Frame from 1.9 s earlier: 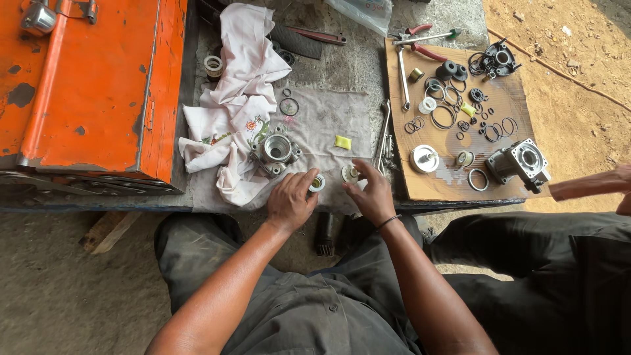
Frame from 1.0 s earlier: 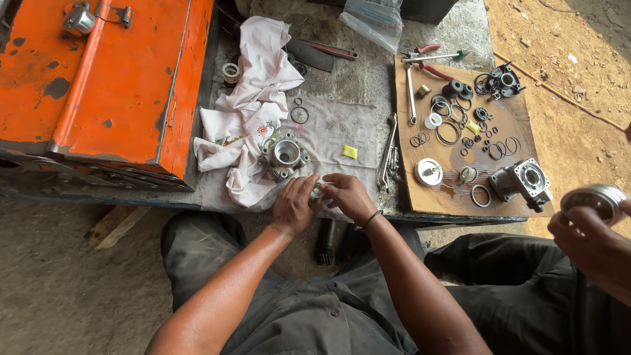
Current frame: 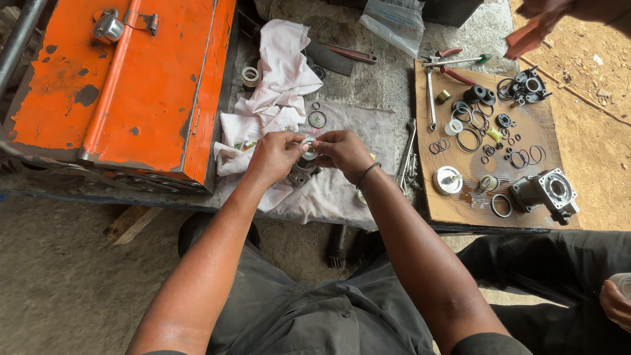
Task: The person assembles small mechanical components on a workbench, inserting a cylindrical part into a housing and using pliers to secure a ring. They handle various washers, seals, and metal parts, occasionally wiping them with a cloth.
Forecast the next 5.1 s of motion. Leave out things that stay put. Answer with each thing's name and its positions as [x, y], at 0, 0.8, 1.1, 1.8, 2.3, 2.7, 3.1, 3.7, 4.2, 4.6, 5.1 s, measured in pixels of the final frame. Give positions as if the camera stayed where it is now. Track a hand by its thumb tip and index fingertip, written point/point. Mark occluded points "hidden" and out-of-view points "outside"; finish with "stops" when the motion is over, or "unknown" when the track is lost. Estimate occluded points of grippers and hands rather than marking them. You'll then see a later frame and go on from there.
metal flanged housing: [302, 170] [302, 170] [302, 170] [302, 170] [302, 170] [302, 170] [302, 170] [291, 142] [308, 140] [351, 150] [412, 171]
white cylindrical sleeve insert: [310, 149] [317, 149] [320, 147] [327, 148] [328, 147] [313, 148] [304, 142] [309, 143] [314, 144] [335, 150] [377, 165]
left hand: [307, 146]/[303, 140] [315, 145]/[305, 149] [325, 151]/[308, 151] [328, 150]/[314, 159] [314, 147]/[309, 150] [287, 149]/[281, 148] [280, 148]/[275, 140] [299, 148]/[306, 133] [311, 151]/[310, 129] [332, 181]/[322, 137] [368, 195]/[368, 148]
right hand: [315, 142]/[313, 147] [319, 159]/[318, 137] [329, 170]/[330, 152] [328, 170]/[327, 161] [323, 163]/[327, 158] [312, 162]/[315, 155] [305, 156]/[309, 149] [320, 159]/[306, 144] [334, 149]/[333, 131] [345, 168]/[346, 146] [386, 182]/[390, 164]

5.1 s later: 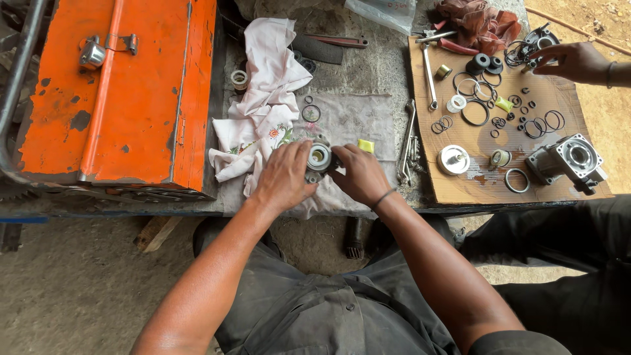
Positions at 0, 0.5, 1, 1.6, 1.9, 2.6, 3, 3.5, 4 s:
metal flanged housing: [318, 161] [336, 169] [332, 146] [336, 136] [339, 141] [338, 147] [340, 146] [341, 158] [341, 158]
white cylindrical sleeve insert: [318, 156] [336, 164] [332, 139] [335, 131] [338, 136] [336, 142] [338, 144] [341, 155] [341, 155]
ribbed cylindrical cap: [371, 183] [371, 183] [371, 183] [371, 183] [371, 183] [371, 183] [371, 183] [374, 176] [356, 194]
left hand: [314, 187]/[306, 140] [328, 185]/[334, 141] [328, 135]/[323, 104] [331, 122]/[329, 102] [334, 130]/[332, 111] [335, 135]/[332, 120] [338, 138]/[335, 123] [340, 155]/[334, 136] [354, 180]/[353, 169]
right hand: [330, 172]/[333, 153] [349, 179]/[355, 159] [332, 126]/[329, 107] [335, 112]/[333, 98] [340, 119]/[339, 107] [341, 129]/[337, 117] [354, 127]/[352, 114] [370, 162]/[373, 143] [363, 175]/[355, 170]

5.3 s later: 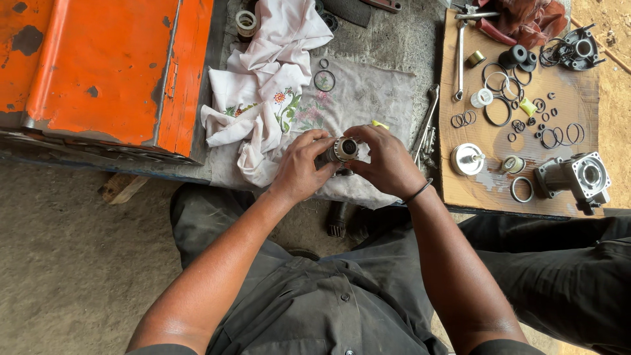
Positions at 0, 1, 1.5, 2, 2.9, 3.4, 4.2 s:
metal flanged housing: [334, 163] [325, 186] [339, 190] [348, 186] [362, 151] [366, 103] [370, 62]
ribbed cylindrical cap: [345, 149] [327, 183] [346, 193] [359, 189] [373, 141] [376, 85] [375, 47]
left hand: [337, 165]/[332, 140] [325, 176]/[325, 159] [345, 175]/[320, 162] [356, 173]/[333, 175] [361, 141]/[335, 141] [364, 102]/[337, 96] [363, 70]/[340, 59]
right hand: [347, 167]/[347, 135] [336, 194]/[336, 162] [351, 183]/[367, 167] [358, 180]/[369, 179] [367, 144]/[382, 150] [366, 108]/[382, 102] [362, 74]/[379, 66]

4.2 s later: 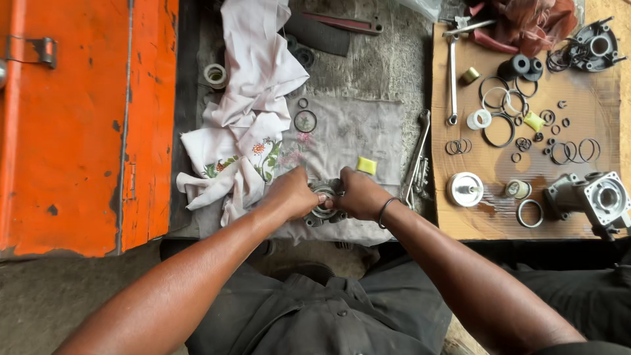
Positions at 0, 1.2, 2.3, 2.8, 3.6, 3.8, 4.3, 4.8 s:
metal flanged housing: [324, 204] [289, 208] [265, 194] stops
ribbed cylindrical cap: [324, 201] [289, 201] [266, 187] stops
white cloth with flower print: [245, 118] [245, 118] [245, 118] [203, 142] [195, 129] [198, 125] [208, 118] [214, 121]
left hand: [324, 194]/[301, 175] [286, 202]/[277, 199] [249, 205]/[220, 176] [211, 211]/[207, 201] [170, 186]/[156, 185] [185, 194]/[179, 182] [204, 192]/[194, 178] [212, 190]/[200, 177]
right hand: [323, 201]/[345, 182] [288, 207]/[306, 207] [287, 218]/[302, 197] [207, 198]/[207, 192] [210, 217]/[204, 212] [260, 225]/[251, 211] [341, 225]/[336, 223] [322, 227]/[315, 233]

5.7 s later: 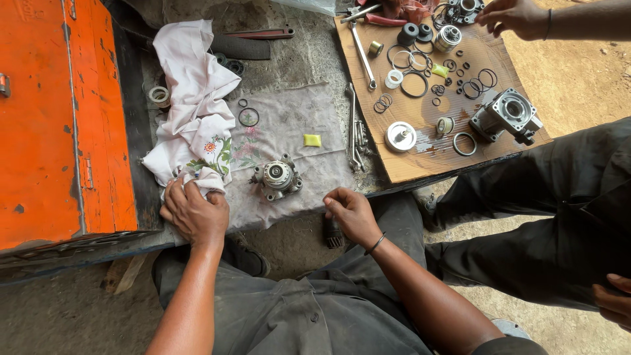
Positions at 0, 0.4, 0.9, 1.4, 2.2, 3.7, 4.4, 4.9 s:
right hand: [325, 200]/[324, 202] [328, 199]/[329, 186] [327, 199]/[329, 187] [325, 200]/[327, 189] [325, 201]/[327, 190] [328, 199]/[331, 186] [299, 178]/[301, 172] [300, 177]/[297, 171]

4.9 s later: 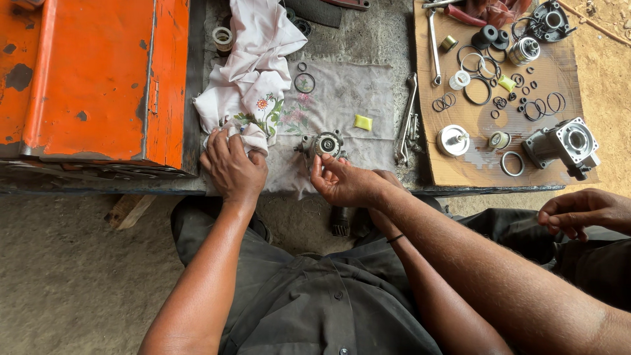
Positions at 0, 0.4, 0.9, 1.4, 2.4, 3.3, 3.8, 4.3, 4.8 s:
white cloth with flower print: [246, 79] [247, 80] [243, 73] [242, 75] [240, 69] [252, 43] [237, 44] [226, 53] [202, 51]
red-handled pliers: [456, 13] [456, 13] [456, 13] [456, 13] [456, 13] [456, 13] [408, 8] [366, 4] [180, 94]
green-handled screwdriver: [444, 3] [444, 3] [444, 3] [444, 3] [444, 3] [444, 3] outside outside [377, 10]
left hand: [248, 154]/[238, 140] [248, 154]/[237, 140] [241, 154]/[230, 140] [239, 154]/[229, 141] [241, 151]/[227, 143] [254, 119]/[243, 110] [240, 118]/[228, 111] [226, 125]/[219, 122] [188, 107]/[167, 91]
right hand: [335, 161]/[335, 154] [367, 181]/[371, 173] [360, 185]/[365, 175] [359, 184]/[364, 176] [354, 177]/[357, 166] outside outside outside/[391, 9] [225, 105]/[222, 100]

